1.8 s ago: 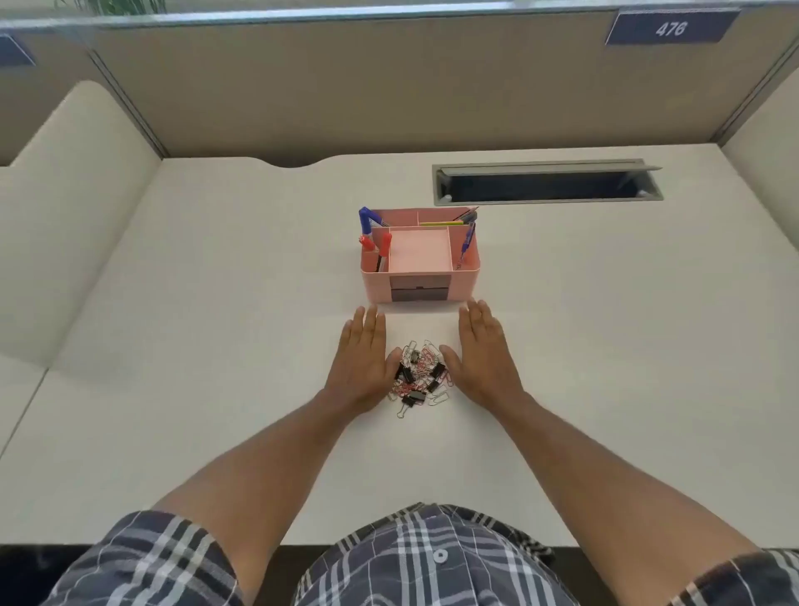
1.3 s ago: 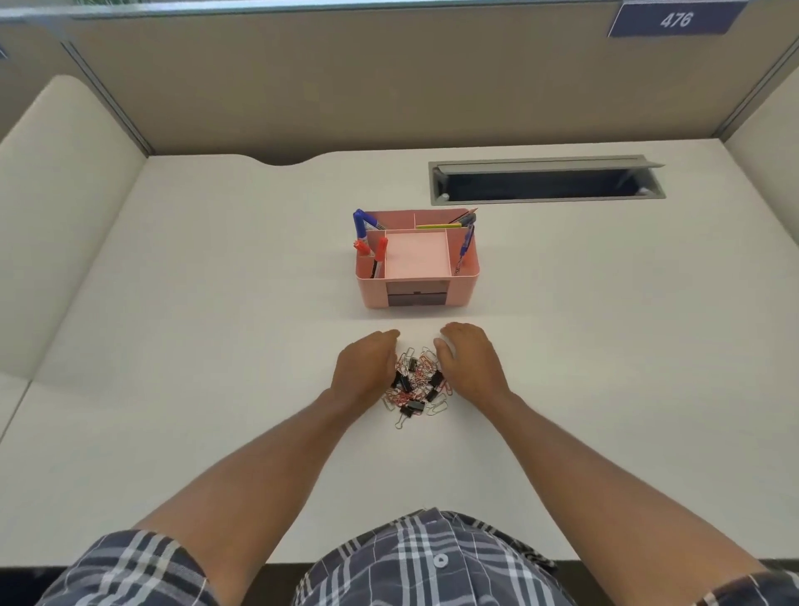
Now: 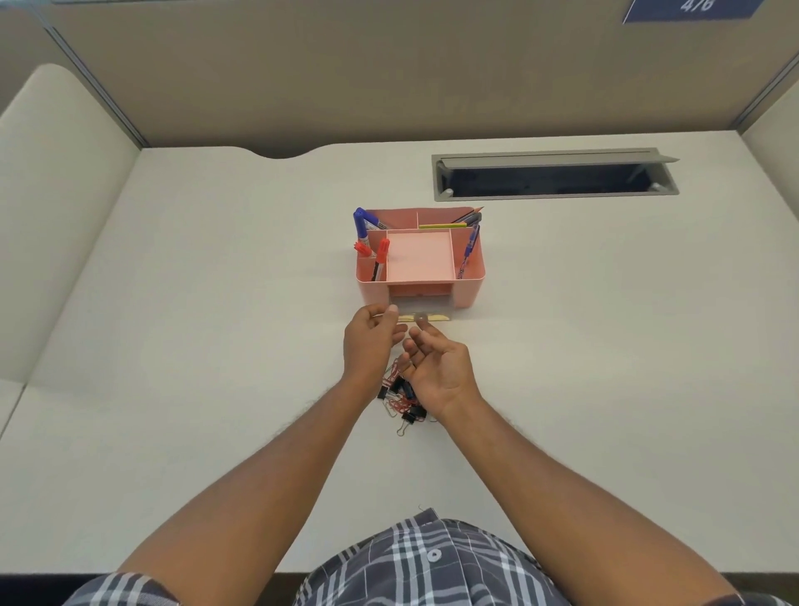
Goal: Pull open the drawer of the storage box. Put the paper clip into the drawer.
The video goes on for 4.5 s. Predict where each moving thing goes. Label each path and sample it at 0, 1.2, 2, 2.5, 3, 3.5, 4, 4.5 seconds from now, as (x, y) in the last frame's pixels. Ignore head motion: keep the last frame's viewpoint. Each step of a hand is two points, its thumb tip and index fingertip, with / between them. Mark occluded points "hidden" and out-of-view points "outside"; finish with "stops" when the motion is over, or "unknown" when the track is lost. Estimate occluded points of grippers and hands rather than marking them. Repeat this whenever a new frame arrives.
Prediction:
small bunch of paper clips: hidden hidden (402, 358) (404, 348) (415, 291) (411, 309) stops
small bunch of paper clips: hidden hidden (434, 363) (429, 349) (432, 292) (427, 309) stops
left hand: (392, 307)/(389, 307) (394, 367)/(403, 358) (383, 365)/(403, 348) (392, 350)/(400, 339) (407, 293)/(413, 279) (396, 345)/(402, 339) (407, 357)/(403, 362) (395, 340)/(399, 346)
right hand: (417, 334)/(412, 317) (432, 366)/(436, 365) (435, 362)/(437, 365) (437, 352)/(433, 353) (441, 292)/(438, 297) (435, 341)/(427, 337) (437, 355)/(433, 357) (437, 350)/(434, 354)

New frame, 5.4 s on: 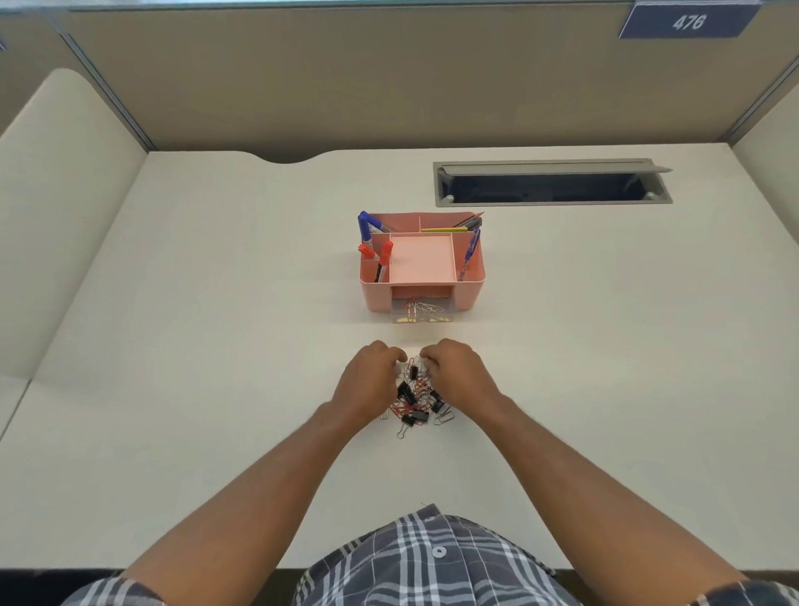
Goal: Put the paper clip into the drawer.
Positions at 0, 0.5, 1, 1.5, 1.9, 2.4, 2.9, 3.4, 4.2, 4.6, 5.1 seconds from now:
silver paper clip: hidden hidden hidden hidden hidden (428, 353) (437, 289) hidden hidden hidden hidden
red paper clip: hidden hidden hidden (406, 359) (406, 359) (406, 359) (406, 359) (406, 359) (410, 366) (409, 316) hidden
left hand: (394, 364)/(403, 357) (393, 365)/(399, 370) (397, 364)/(402, 348) (392, 363)/(392, 365) (390, 361)/(391, 367) (393, 360)/(398, 364) (400, 311)/(407, 312) (393, 341)/(400, 338) (401, 360)/(399, 369) (404, 328)/(408, 327) (391, 318)/(400, 316)
right hand: (431, 357)/(426, 363) (430, 364)/(430, 367) (422, 366)/(428, 372) (420, 365)/(432, 371) (428, 370)/(435, 381) (436, 355)/(430, 349) (448, 292)/(437, 289) (444, 333)/(432, 335) (445, 374)/(442, 379) (443, 309)/(434, 306) (462, 304)/(447, 298)

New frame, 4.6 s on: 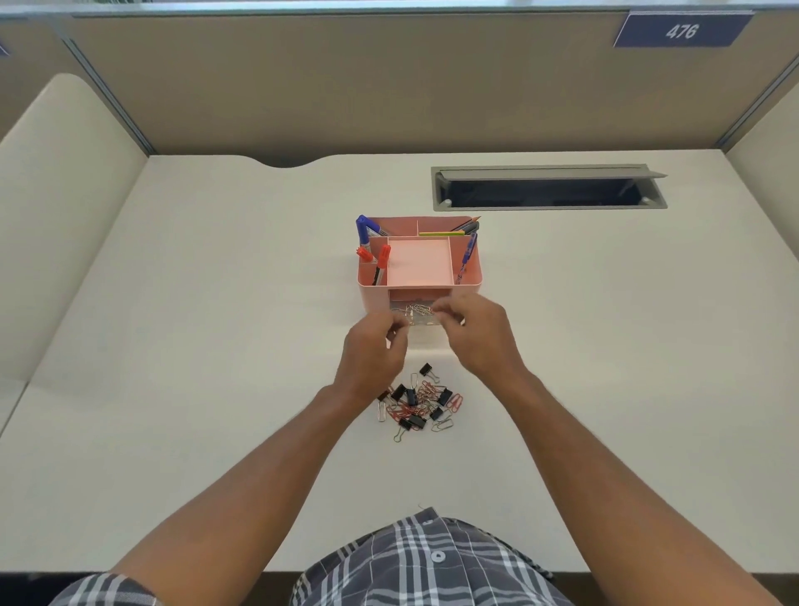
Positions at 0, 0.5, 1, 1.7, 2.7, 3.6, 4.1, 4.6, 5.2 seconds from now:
red paper clip: hidden hidden hidden (419, 377) (419, 377) (417, 387) (427, 370) (430, 295) hidden
left hand: (401, 330)/(405, 330) (389, 321)/(398, 318) (421, 383)/(412, 366) (395, 381)/(404, 365) (380, 364)/(394, 355) (389, 375)/(385, 369) (395, 371)/(392, 377) (402, 301)/(411, 301) (403, 390)/(401, 371)
right hand: (440, 312)/(431, 308) (459, 307)/(445, 300) (432, 389)/(443, 378) (449, 377)/(444, 383) (425, 374)/(422, 368) (432, 387)/(428, 386) (438, 373)/(434, 378) (439, 295)/(437, 297) (422, 390)/(412, 377)

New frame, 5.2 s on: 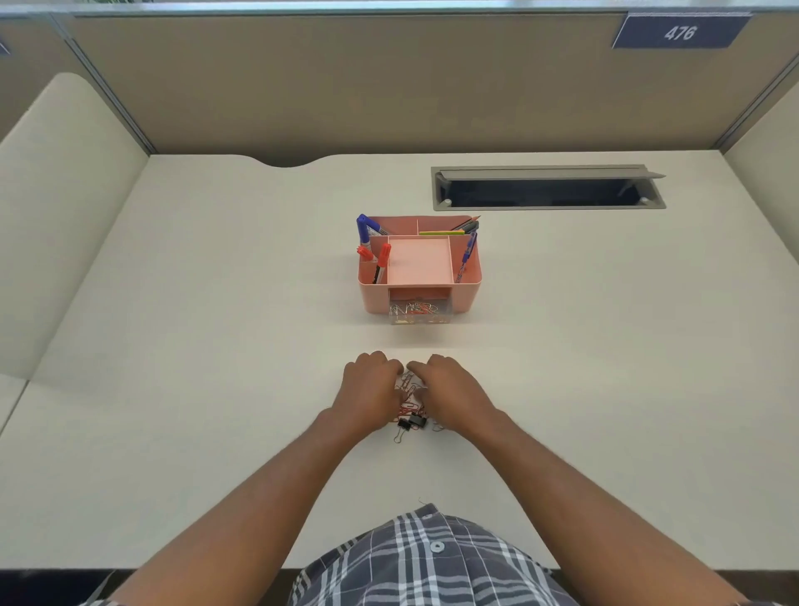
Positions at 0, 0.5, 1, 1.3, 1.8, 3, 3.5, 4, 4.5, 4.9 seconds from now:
red paper clip: hidden (416, 385) (421, 366) (421, 327) (423, 311) hidden hidden hidden hidden hidden
red paper clip: hidden hidden hidden hidden hidden (419, 383) (415, 372) (410, 301) hidden hidden
left hand: (402, 388)/(400, 369) (398, 380)/(399, 384) (388, 367)/(400, 359) (401, 372)/(410, 367) (416, 381)/(416, 374) (407, 385)/(405, 389) (402, 372)/(413, 369) (400, 299)/(409, 296) (378, 348)/(387, 339) (370, 403)/(379, 389)
right hand: (422, 388)/(412, 376) (434, 382)/(427, 382) (433, 367)/(426, 374) (430, 330)/(424, 336) (436, 314)/(427, 320) (442, 387)/(441, 383) (445, 367)/(437, 365) (438, 296)/(425, 299) (451, 335)/(442, 337) (460, 384)/(457, 381)

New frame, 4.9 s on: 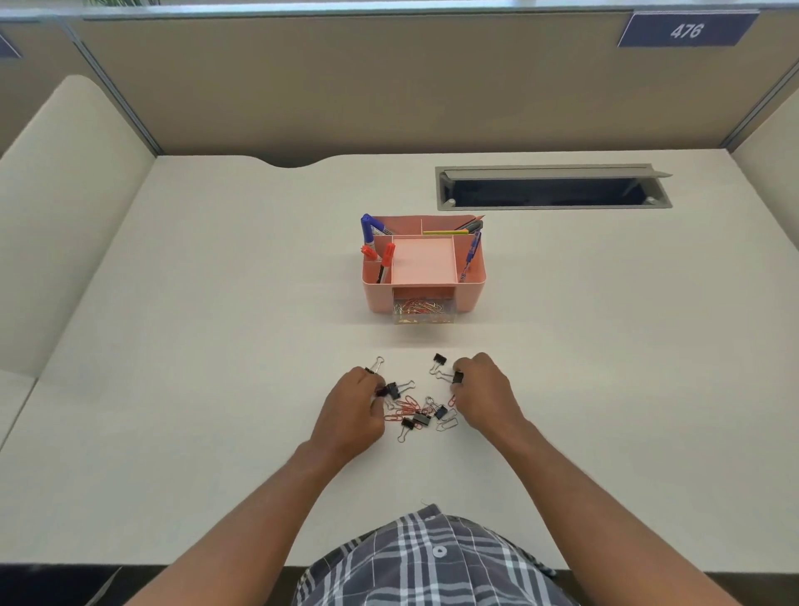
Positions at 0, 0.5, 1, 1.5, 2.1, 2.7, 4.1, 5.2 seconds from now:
red paper clip: hidden (397, 371) (397, 371) (397, 371) (397, 371) (396, 370) (410, 311) hidden
left hand: (374, 402)/(383, 388) (379, 388)/(394, 374) (378, 405)/(380, 398) (381, 397)/(386, 400) (399, 302)/(406, 299) (391, 372)/(388, 370) (395, 314)/(403, 315) (412, 391)/(413, 392)
right hand: (464, 384)/(460, 381) (434, 387)/(430, 391) (414, 392)/(419, 393) (431, 390)/(426, 401) (442, 293)/(433, 293) (421, 388)/(422, 395) (445, 309)/(435, 308) (451, 389)/(453, 400)

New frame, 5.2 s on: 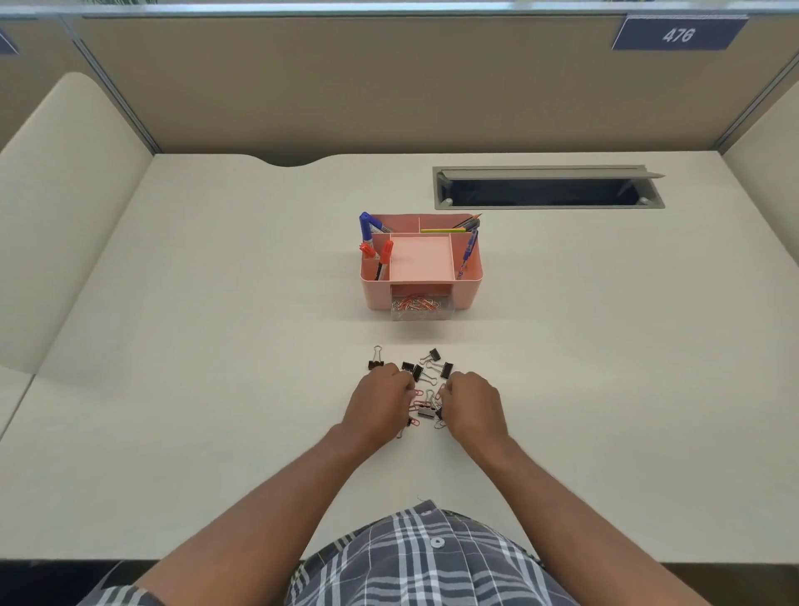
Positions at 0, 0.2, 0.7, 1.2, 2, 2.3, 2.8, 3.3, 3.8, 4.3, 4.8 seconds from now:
red paper clip: hidden hidden (407, 388) (409, 391) (407, 392) (406, 387) (408, 362) (415, 296) hidden hidden hidden
left hand: (410, 387)/(410, 388) (405, 386)/(404, 392) (404, 386)/(401, 381) (400, 386)/(401, 388) (402, 394)/(402, 398) (400, 392)/(399, 396) (400, 367)/(402, 369) (405, 298)/(412, 293) (408, 418)/(407, 403) (399, 395)/(401, 396) (409, 405)/(404, 400)
right hand: (449, 385)/(450, 396) (463, 386)/(457, 397) (428, 384)/(441, 392) (441, 381)/(440, 392) (453, 392)/(451, 399) (446, 397)/(448, 403) (450, 364)/(451, 373) (445, 288)/(433, 291) (432, 420)/(430, 399) (459, 390)/(447, 380) (424, 396)/(420, 390)

